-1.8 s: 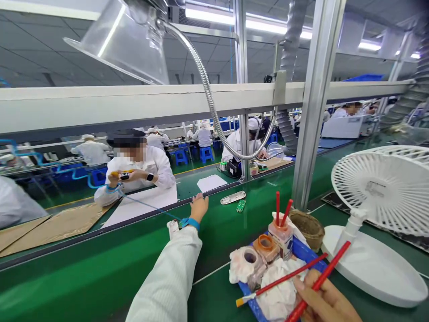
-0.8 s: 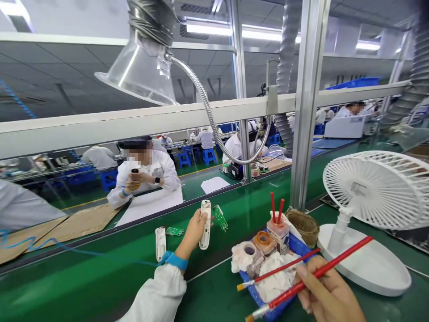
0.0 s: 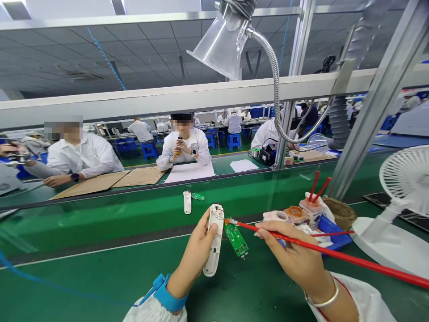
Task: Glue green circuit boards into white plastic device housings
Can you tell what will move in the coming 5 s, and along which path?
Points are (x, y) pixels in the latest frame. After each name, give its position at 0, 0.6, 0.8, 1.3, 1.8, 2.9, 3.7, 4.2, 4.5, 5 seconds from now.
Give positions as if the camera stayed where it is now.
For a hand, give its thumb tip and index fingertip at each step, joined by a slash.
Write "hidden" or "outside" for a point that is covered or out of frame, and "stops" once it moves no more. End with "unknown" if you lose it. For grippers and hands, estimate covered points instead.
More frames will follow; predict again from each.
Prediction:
white plastic device housing: (214, 240) (214, 246) (218, 243) (212, 241) (211, 241) (197, 267) (207, 253) (213, 230) (219, 231) (223, 233)
green circuit board: (236, 239) (240, 255) (247, 249) (240, 244) (243, 239) (235, 266) (246, 266) (236, 257) (236, 251) (238, 249)
red-handled brush: (315, 249) (320, 260) (307, 251) (301, 259) (298, 257) (311, 238) (315, 239) stops
left hand: (219, 221)/(213, 207) (222, 228)/(215, 210) (221, 228)/(216, 210) (217, 222)/(213, 206) (214, 225)/(210, 207) (204, 232)/(199, 210) (212, 234)/(209, 205) (209, 238)/(226, 223) (215, 242)/(231, 225) (222, 244)/(234, 226)
right hand: (265, 232)/(261, 227) (279, 244)/(276, 242) (284, 246)/(283, 241) (291, 257)/(290, 255) (287, 256)/(285, 257) (310, 233)/(323, 252) (242, 261)/(226, 243) (228, 261)/(224, 244) (228, 247)/(228, 236) (231, 234)/(230, 238)

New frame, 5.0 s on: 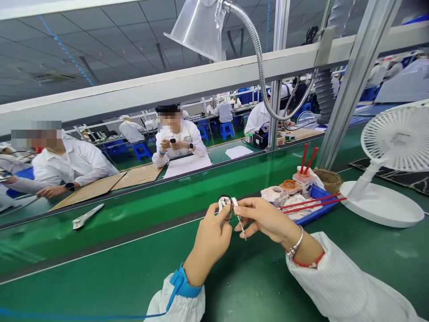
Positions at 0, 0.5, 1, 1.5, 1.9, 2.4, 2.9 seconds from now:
white plastic device housing: (225, 210) (223, 215) (224, 228) (230, 234) (236, 235) stops
left hand: (225, 221)/(234, 204) (228, 214)/(234, 205) (225, 221)/(237, 216) (230, 215)/(222, 194) (231, 212)/(224, 198) (230, 209)/(224, 197) (227, 209)/(222, 200)
right hand: (232, 208)/(232, 213) (228, 211)/(230, 209) (226, 221)/(229, 202) (229, 215)/(233, 201) (230, 214)/(235, 200) (231, 217)/(235, 205) (230, 220)/(231, 204)

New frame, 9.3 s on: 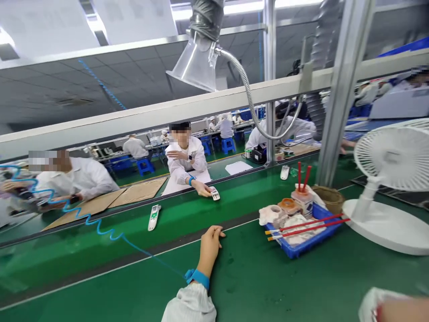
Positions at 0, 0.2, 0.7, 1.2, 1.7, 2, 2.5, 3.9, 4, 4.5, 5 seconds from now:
red-handled brush: (304, 224) (304, 224) (301, 226) (301, 225) (311, 212) (308, 200) (307, 196) (284, 179) (278, 185) (299, 202) (319, 201)
white plastic device housing: (285, 172) (285, 172) (285, 172) (285, 172) (285, 172) (285, 172) (285, 172) (243, 181) (243, 181) (238, 184) (230, 184)
green circuit board: (294, 173) (294, 173) (294, 173) (294, 173) (294, 173) (294, 173) (294, 173) (294, 173) (294, 173) (249, 173) (249, 160)
left hand: (219, 226)/(222, 228) (221, 226)/(224, 230) (218, 222)/(220, 240) (217, 222)/(221, 239) (218, 222)/(222, 238) (218, 221)/(221, 237) (217, 221)/(221, 237) (238, 186)/(236, 185) (241, 184)/(238, 183) (241, 183)/(239, 184) (232, 179)/(231, 179)

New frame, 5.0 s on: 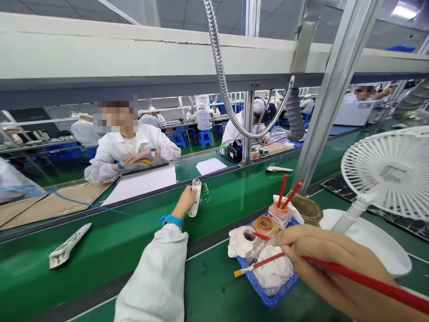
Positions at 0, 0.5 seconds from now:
red-handled brush: (328, 266) (343, 292)
white plastic device housing: (194, 198) (170, 285)
left hand: (200, 188)/(200, 187) (191, 227)/(193, 214)
right hand: (296, 256)/(284, 260) (329, 285)/(306, 298)

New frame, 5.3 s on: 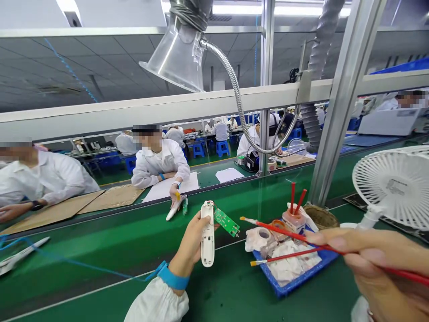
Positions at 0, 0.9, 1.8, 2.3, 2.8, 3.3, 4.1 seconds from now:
red-handled brush: (322, 246) (330, 230) (289, 283) stops
white plastic device housing: (208, 233) (181, 270) outside outside outside outside outside
green circuit board: (227, 223) (216, 255) outside (197, 303) (207, 300) (216, 309) outside
red-handled brush: (292, 255) (292, 255) (292, 255) (295, 265) (301, 259) hidden (342, 277)
left hand: (211, 215)/(211, 210) (191, 239)/(196, 222) outside/(170, 262) (164, 287)/(175, 263) (174, 284)/(184, 259) (187, 285)/(196, 269) (180, 296)/(194, 263)
right hand: (330, 254)/(344, 256) (335, 222)/(350, 224) (212, 297)/(206, 295) (298, 253)/(305, 272) (300, 248)/(305, 262) outside (325, 257)/(329, 268)

